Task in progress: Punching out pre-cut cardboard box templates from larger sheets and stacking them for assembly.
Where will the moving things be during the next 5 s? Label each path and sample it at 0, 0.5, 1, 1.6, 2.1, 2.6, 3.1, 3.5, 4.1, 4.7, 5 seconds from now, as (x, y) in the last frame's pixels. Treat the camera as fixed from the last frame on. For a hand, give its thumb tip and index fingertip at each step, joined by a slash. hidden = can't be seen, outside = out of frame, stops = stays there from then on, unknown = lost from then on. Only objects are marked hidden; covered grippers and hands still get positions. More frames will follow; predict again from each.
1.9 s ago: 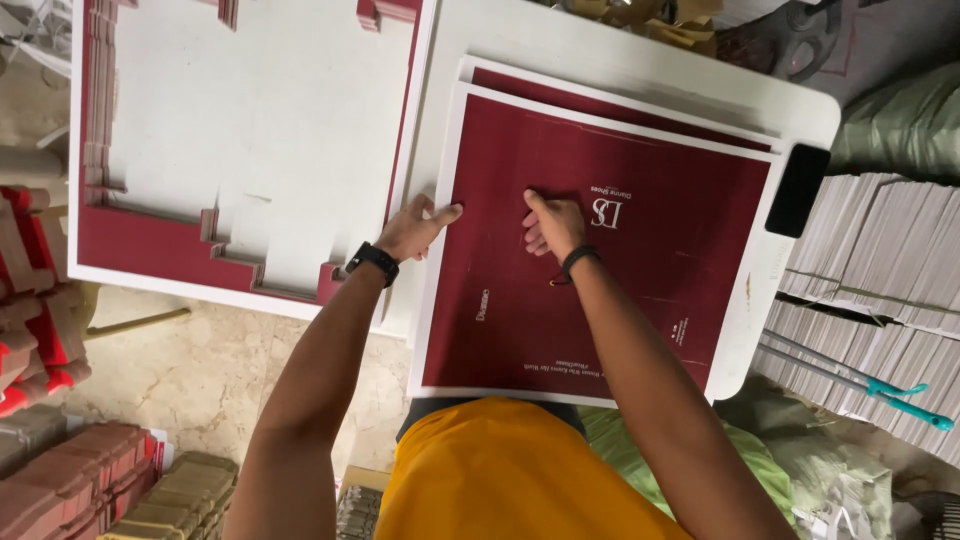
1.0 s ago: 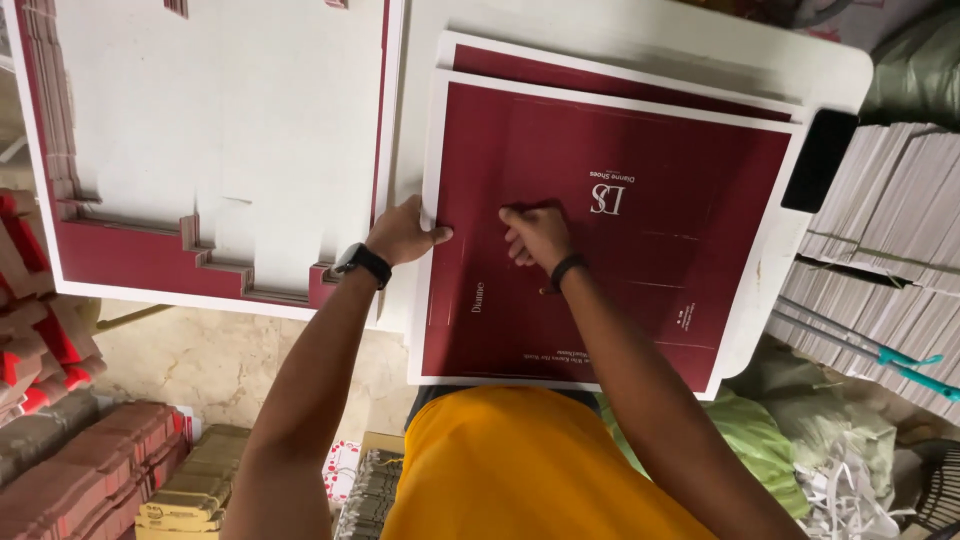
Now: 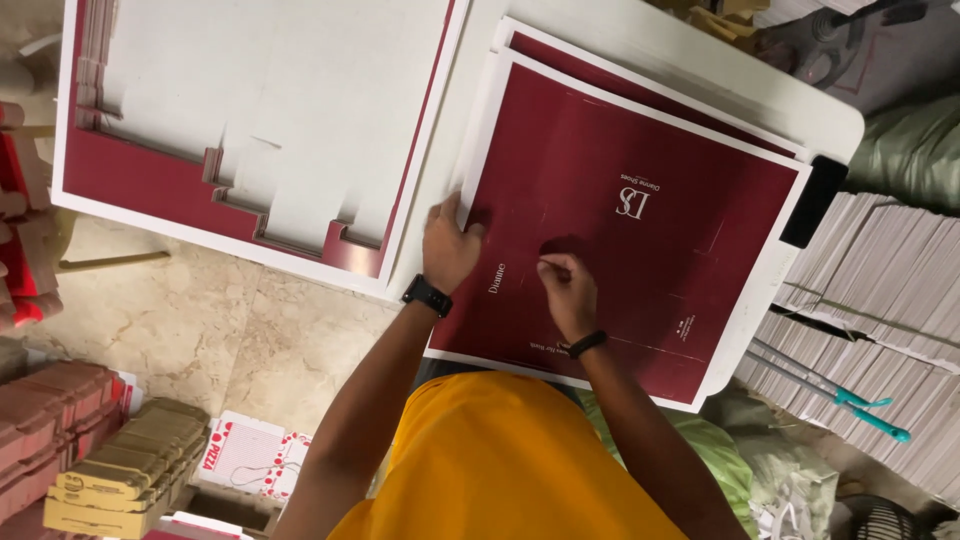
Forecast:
maroon cardboard sheet with white border (cut-out frame): (615, 234) (638, 179) (582, 229) (625, 248) (626, 257) (633, 266) (591, 269) (579, 256) (587, 266) (582, 255) (610, 272)
maroon die-cut shoe box template: (615, 237) (638, 179) (589, 235) (622, 250) (620, 257) (624, 265) (598, 271) (579, 256) (596, 269) (582, 255) (610, 272)
left hand: (472, 231)/(457, 196) (548, 290)/(556, 265) (462, 246)/(465, 221) (472, 277)/(461, 259) (470, 340)/(446, 332) (501, 351)/(477, 363) (437, 325)/(431, 339) (446, 373)/(450, 359) (556, 401)/(529, 393) (553, 405)/(534, 397) (651, 410)/(695, 357)
right hand: (540, 265)/(543, 259) (576, 273)/(576, 274) (509, 264)/(518, 275) (473, 274)/(477, 294) (481, 345)/(498, 361) (492, 338)/(495, 345) (656, 359)/(656, 365) (675, 386)/(685, 388) (625, 377)/(652, 364) (675, 403)/(658, 404) (678, 406)/(657, 408)

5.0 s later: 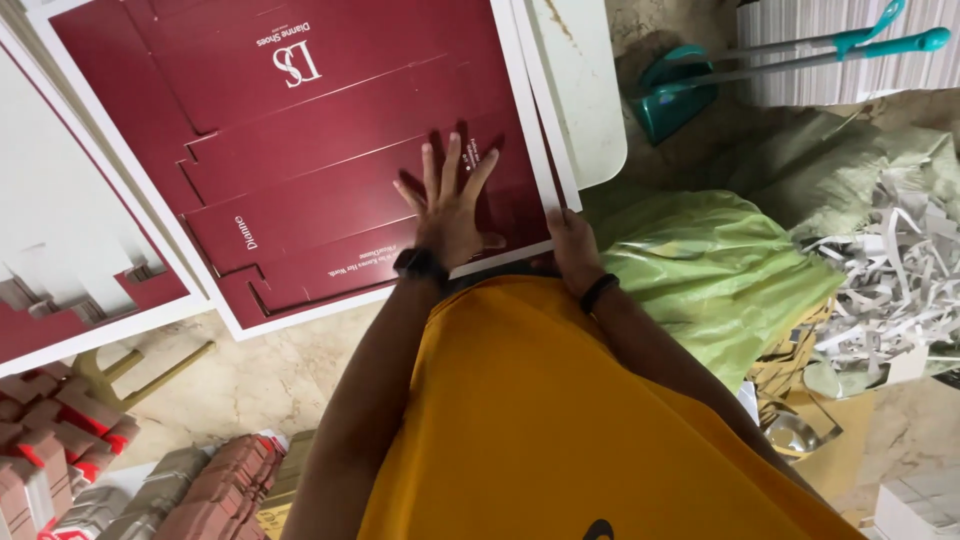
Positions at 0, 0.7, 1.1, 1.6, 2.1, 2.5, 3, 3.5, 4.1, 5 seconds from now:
maroon cardboard sheet with white border (cut-out frame): (327, 135) (323, 131) (320, 127) (311, 122) (314, 119) (254, 109) (321, 116) (307, 99) (328, 103) (283, 113)
maroon die-cut shoe box template: (327, 135) (327, 131) (327, 126) (323, 125) (319, 121) (323, 142) (310, 120) (307, 111) (303, 128) (292, 121)
left hand: (497, 241)/(489, 155) (502, 242)/(486, 144) (493, 237)/(485, 143) (473, 153)/(434, 72) (481, 121)/(391, 22) (456, 107)/(420, 68) (380, 11)/outside outside (245, 54)/(181, 33) (102, 93)/(100, 87)
right hand: (546, 213)/(541, 227) (519, 216)/(536, 224) (512, 207)/(525, 204) (505, 55)/(523, 71) (467, 51)/(488, 75) (413, 34)/(432, 50) (510, 60)/(514, 52) outside outside (230, 78)/(274, 111)

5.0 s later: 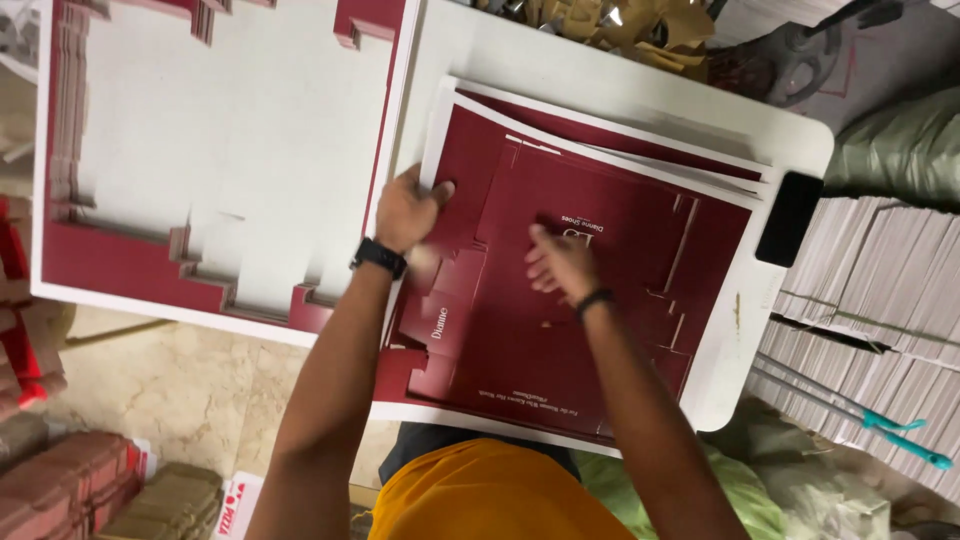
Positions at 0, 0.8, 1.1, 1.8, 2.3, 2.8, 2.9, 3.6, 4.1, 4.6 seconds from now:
maroon cardboard sheet with white border (cut-out frame): (562, 278) (564, 281) (558, 283) (561, 287) (571, 296) (572, 294) (574, 300) (582, 306) (440, 328) (36, 264)
maroon die-cut shoe box template: (558, 282) (563, 284) (559, 285) (557, 284) (558, 285) (557, 285) (558, 288) (565, 262) stops
left hand: (447, 186)/(432, 171) (449, 193)/(438, 183) (455, 196)/(425, 183) (451, 280)/(401, 209) (442, 301)/(409, 223) (414, 297)/(393, 256) (415, 300)/(394, 261) (377, 378)/(332, 356) (253, 419)/(211, 407) (75, 446)/(24, 459)
right hand: (537, 230)/(533, 258) (552, 281)/(556, 282) (652, 394)/(681, 372) (647, 421)/(677, 405) (658, 423)/(680, 406) (657, 423)/(682, 406) (663, 421)/(683, 401) (724, 424)/(740, 391) (668, 376)/(700, 338) (388, 117)/(375, 71)

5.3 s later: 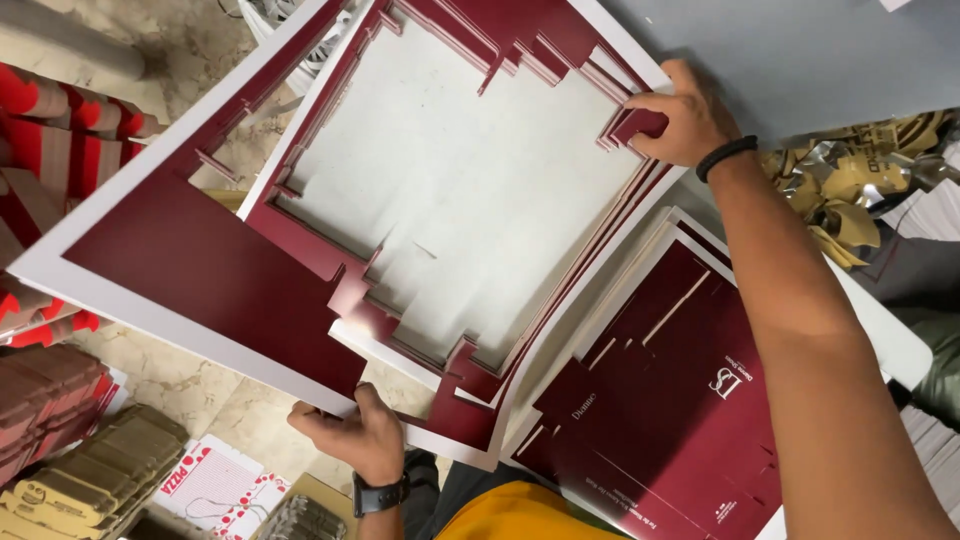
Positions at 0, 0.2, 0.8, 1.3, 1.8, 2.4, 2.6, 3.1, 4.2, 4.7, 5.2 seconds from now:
maroon cardboard sheet with white border (cut-out frame): (390, 195) (434, 185) (466, 179) (455, 173) (446, 174) (444, 219) stops
maroon die-cut shoe box template: (682, 413) (682, 413) (682, 413) (682, 413) (682, 413) (682, 413) (682, 413) (689, 398) (671, 405) (571, 517) outside
left hand: (359, 395)/(332, 410) (384, 355)/(360, 363) (416, 300)/(338, 282) (376, 264)/(367, 257) (367, 259)/(370, 268) (459, 425)/(449, 393) (490, 501)/(498, 471) (555, 460)/(548, 431) (682, 476)/(649, 469) outside outside
right hand: (637, 139)/(629, 104) (633, 139)/(621, 107) (634, 141)/(621, 108) (633, 135)/(613, 102) (626, 145)/(614, 108) (692, 311)/(726, 282) (699, 465)/(728, 453) outside (745, 515)/(745, 507) (756, 508)/(745, 499) outside

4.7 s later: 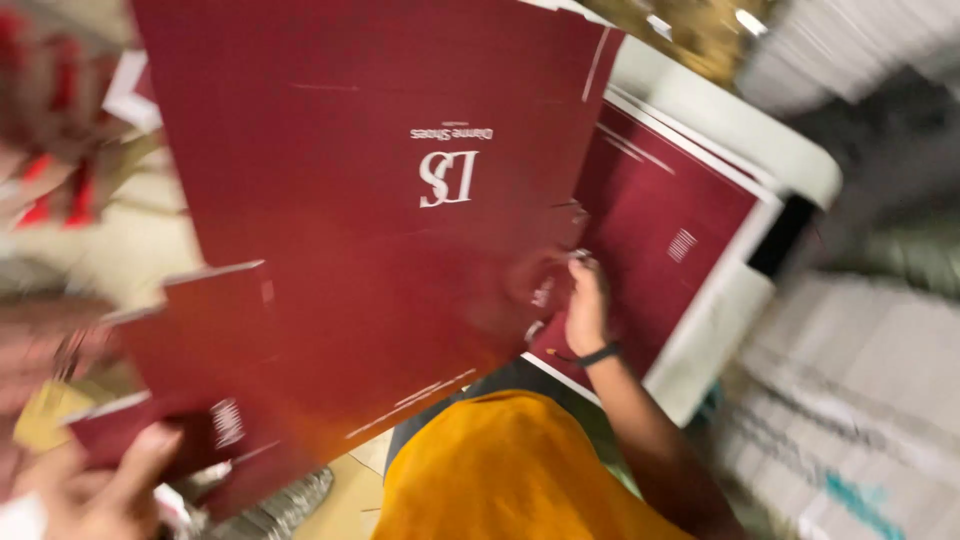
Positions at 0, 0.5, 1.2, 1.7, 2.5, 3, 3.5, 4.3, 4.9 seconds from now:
maroon die-cut shoe box template: (375, 240) (202, 313) outside outside (45, 499) (105, 462) (100, 463) (79, 482) (67, 490)
left hand: (151, 420)/(163, 418) outside outside outside outside (117, 517)/(118, 534) (136, 511)/(126, 526) (122, 514)/(116, 529) (133, 529)/(122, 536)
right hand: (577, 267)/(570, 263) (304, 215)/(313, 207) outside outside outside (93, 434)/(108, 425) (89, 443)/(102, 426) (26, 439)/(14, 454) (7, 440)/outside

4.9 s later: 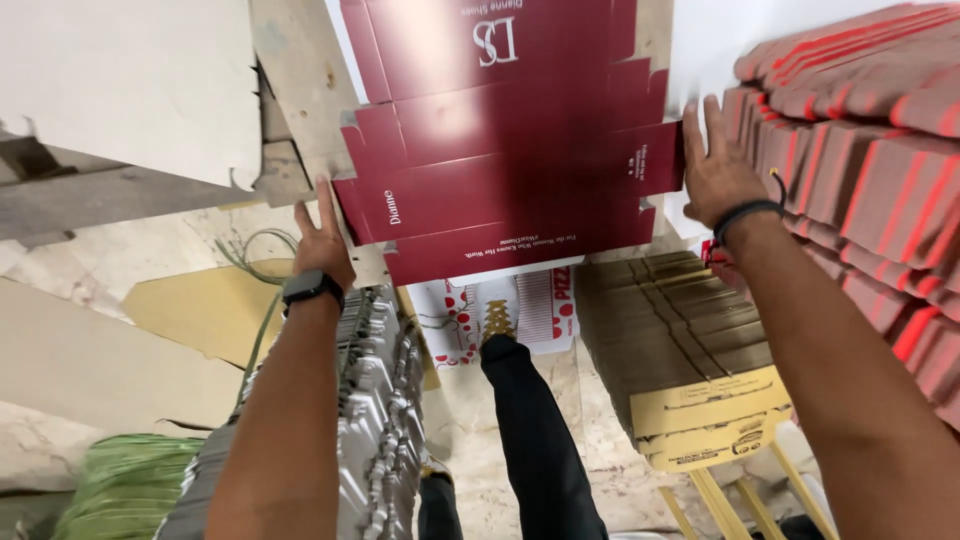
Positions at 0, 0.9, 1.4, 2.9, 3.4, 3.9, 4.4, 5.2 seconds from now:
left hand: (327, 262)/(324, 188) outside outside outside outside outside outside outside
right hand: (688, 214)/(690, 109) outside outside outside outside outside outside outside

